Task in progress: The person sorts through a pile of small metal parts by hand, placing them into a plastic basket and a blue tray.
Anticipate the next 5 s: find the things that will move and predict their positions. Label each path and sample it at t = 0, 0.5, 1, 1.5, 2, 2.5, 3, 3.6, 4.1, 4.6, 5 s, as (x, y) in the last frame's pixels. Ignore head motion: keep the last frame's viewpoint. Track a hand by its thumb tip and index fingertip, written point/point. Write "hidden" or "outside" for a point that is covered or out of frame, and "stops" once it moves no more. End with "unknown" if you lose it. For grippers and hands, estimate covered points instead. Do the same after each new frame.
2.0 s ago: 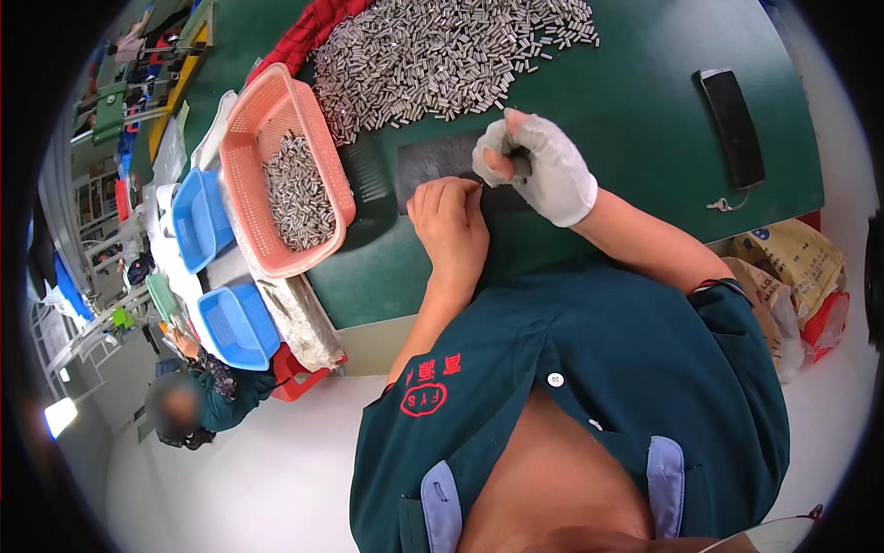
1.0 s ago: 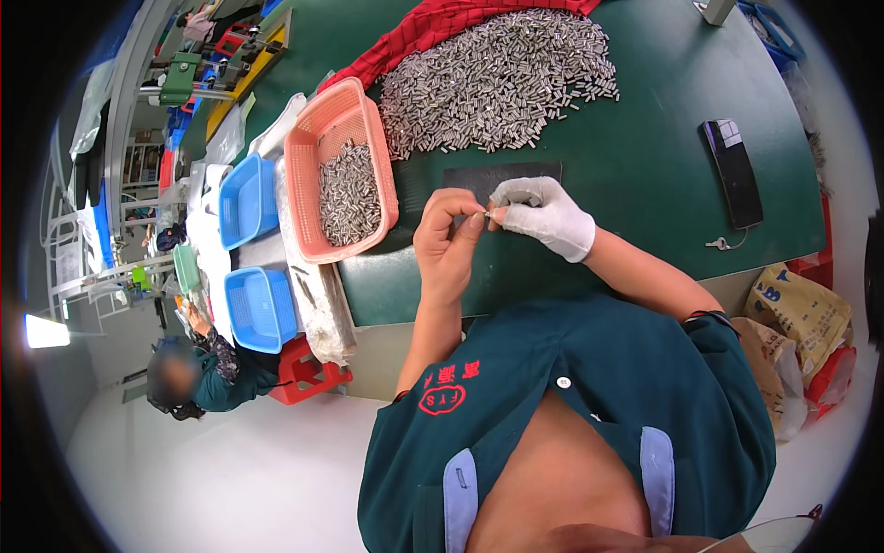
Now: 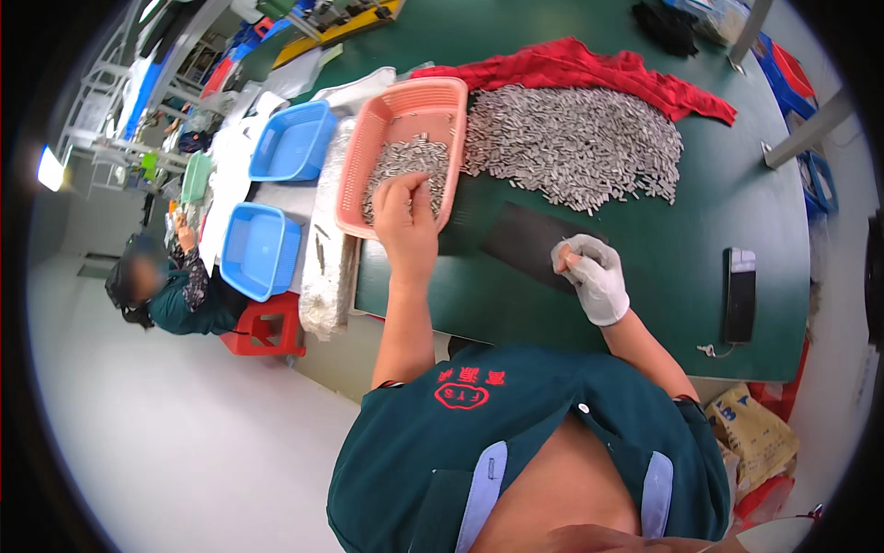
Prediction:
small silver metal cylinder: hidden hidden hidden (539, 216) (547, 251) (546, 261) hidden hidden (540, 252) stops
left hand: (424, 186)/(424, 180) (534, 202)/(537, 195) (536, 201)/(536, 195) (536, 215)/(536, 214) (541, 249)/(539, 245) (540, 263)/(540, 259) unknown
right hand: (566, 256)/(560, 257) (598, 261)/(556, 274) (578, 256)/(558, 276) (601, 250)/(558, 272) (646, 211)/(609, 244) (632, 209)/(604, 244) (629, 209)/(604, 244) (610, 218)/(586, 248) (624, 218)/(598, 249) (548, 258)/(541, 260) (549, 257)/(540, 258)

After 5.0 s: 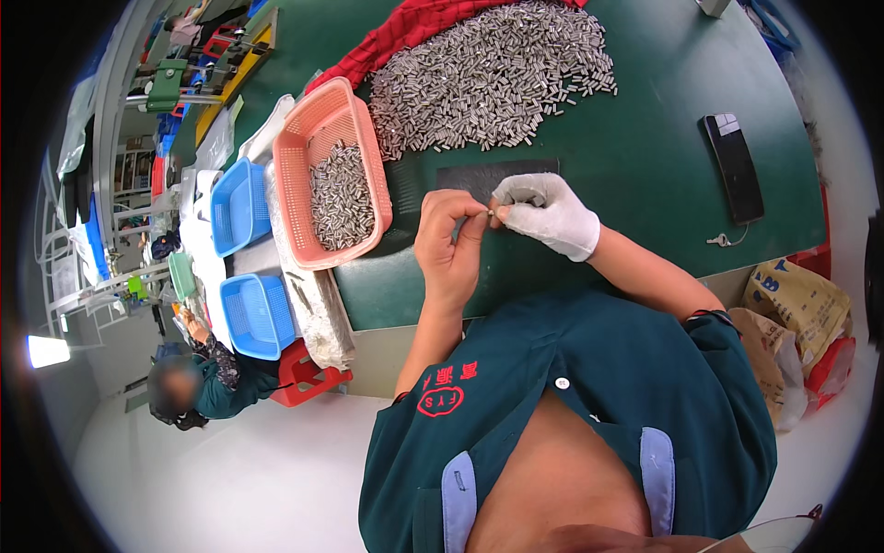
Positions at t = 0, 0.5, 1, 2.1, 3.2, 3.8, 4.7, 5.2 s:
small silver metal cylinder: hidden hidden hidden (466, 171) (479, 180) (489, 191) (505, 208) (504, 208)
left hand: (485, 213)/(478, 210) (373, 212)/(364, 211) (441, 165)/(437, 158) (458, 171)/(453, 162) (469, 178)/(468, 170) (482, 197)/(480, 188) (496, 213)/(496, 208) unknown
right hand: (499, 212)/(491, 216) (515, 204)/(511, 207) (510, 220)/(509, 226) (506, 220)/(504, 224) (512, 204)/(510, 211) (522, 187)/(518, 196) (582, 113)/(541, 166) (572, 116)/(540, 166)

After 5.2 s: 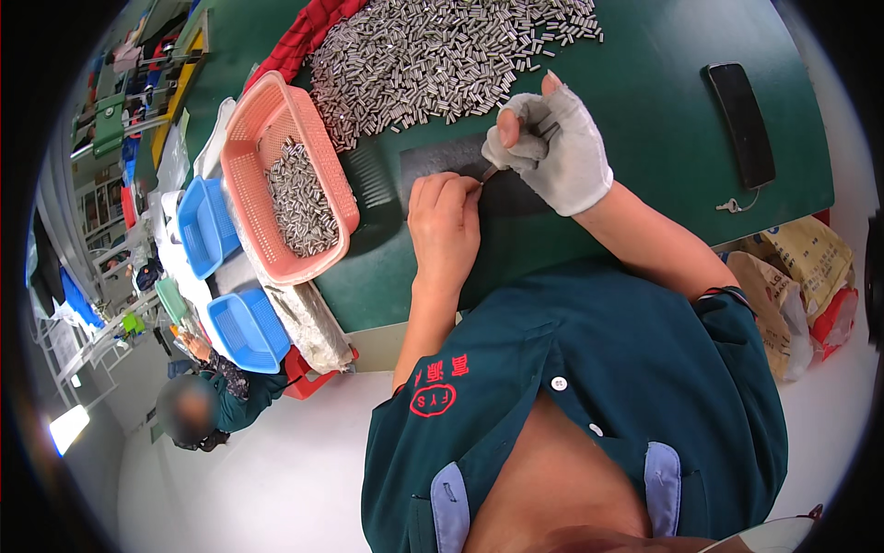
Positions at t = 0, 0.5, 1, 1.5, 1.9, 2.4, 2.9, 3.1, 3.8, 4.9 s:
thin metal hand tool: (511, 153) (513, 161) (515, 157) (507, 166) (501, 173) (491, 182) (509, 150) (504, 154) hidden (494, 160)
small silver metal cylinder: (482, 184) (481, 185) (482, 180) (442, 204) (450, 209) (452, 204) (475, 186) (475, 187) (474, 189) hidden
right hand: (551, 74)/(518, 140) (529, 85)/(504, 146) (526, 92)/(510, 152) (458, 207)/(456, 202) (459, 209)/(456, 205) (512, 103)/(497, 160) (540, 67)/(527, 138) (534, 73)/(521, 141) unknown

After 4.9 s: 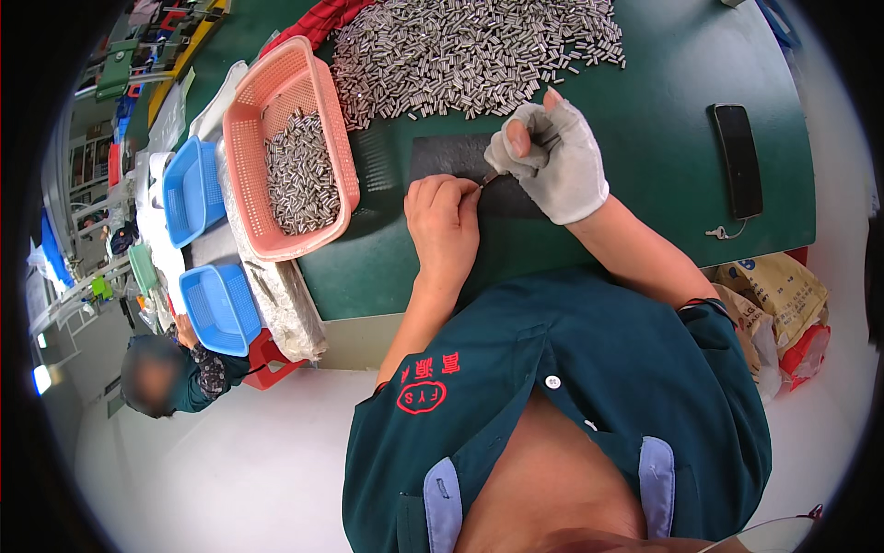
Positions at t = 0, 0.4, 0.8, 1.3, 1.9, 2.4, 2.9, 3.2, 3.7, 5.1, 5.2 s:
small silver metal cylinder: hidden hidden (481, 186) (407, 176) hidden hidden hidden hidden hidden hidden hidden
small silver metal cylinder: hidden hidden hidden hidden (414, 120) (434, 128) (445, 161) (451, 164) (469, 173) hidden hidden
right hand: (553, 88)/(531, 151) (550, 91)/(532, 155) (535, 101)/(515, 159) (547, 112)/(529, 166) (538, 117)/(519, 168) (533, 115)/(517, 167) (540, 107)/(520, 165) (543, 106)/(520, 162) (557, 99)/(535, 152) (555, 90)/(536, 148) (554, 89)/(536, 147)

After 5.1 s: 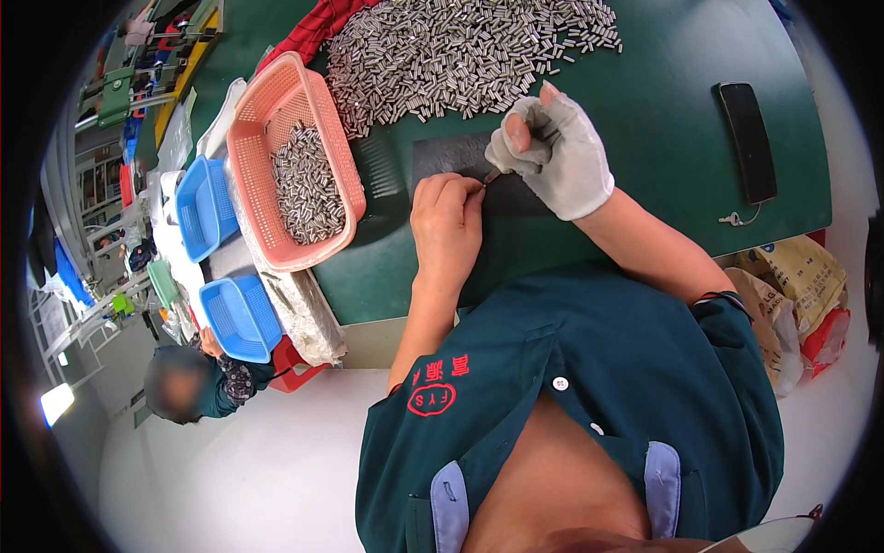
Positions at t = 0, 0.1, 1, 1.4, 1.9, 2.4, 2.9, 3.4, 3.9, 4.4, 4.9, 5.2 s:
small silver metal cylinder: hidden hidden (486, 185) (476, 190) (456, 199) (458, 196) hidden hidden hidden hidden hidden hidden
small silver metal cylinder: hidden hidden hidden hidden hidden hidden hidden hidden (434, 130) (448, 160) (462, 168) (472, 170)
right hand: (547, 83)/(533, 145) (546, 82)/(533, 144) (528, 112)/(511, 164) (514, 115)/(498, 165) (468, 203)/(469, 199) (468, 199)/(464, 197) (492, 175)/(492, 180) (488, 197)/(487, 200) (487, 193)/(484, 196) (487, 182)/(485, 186) (507, 147)/(502, 155) (517, 133)/(509, 141)

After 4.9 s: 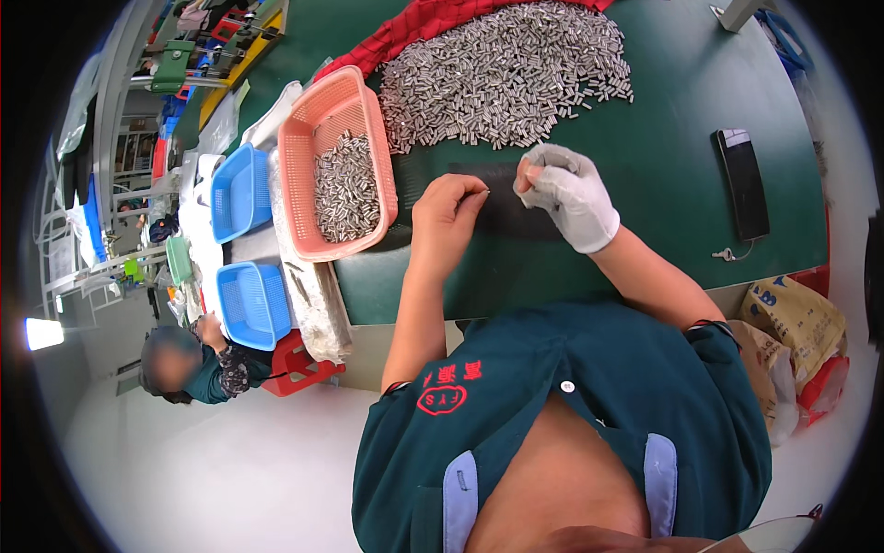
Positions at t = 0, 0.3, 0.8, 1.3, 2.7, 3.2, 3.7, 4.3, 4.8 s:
small silver metal cylinder: (488, 191) (496, 195) (508, 201) (511, 206) (513, 207) (497, 200) (487, 212) (413, 193) hidden
left hand: (479, 196)/(480, 189) (506, 209)/(507, 200) (499, 206)/(501, 197) (501, 211)/(503, 206) (502, 212)/(505, 209) (489, 204)/(487, 202) (482, 213)/(478, 210) (399, 201)/(396, 200) (433, 166)/(431, 154)
right hand: (529, 171)/(523, 179) (538, 160)/(531, 167) (546, 144)/(540, 160) (545, 144)/(540, 159) (553, 137)/(532, 181) (545, 142)/(532, 178) (495, 215)/(493, 213) (508, 206)/(506, 207) (508, 207)/(506, 212)

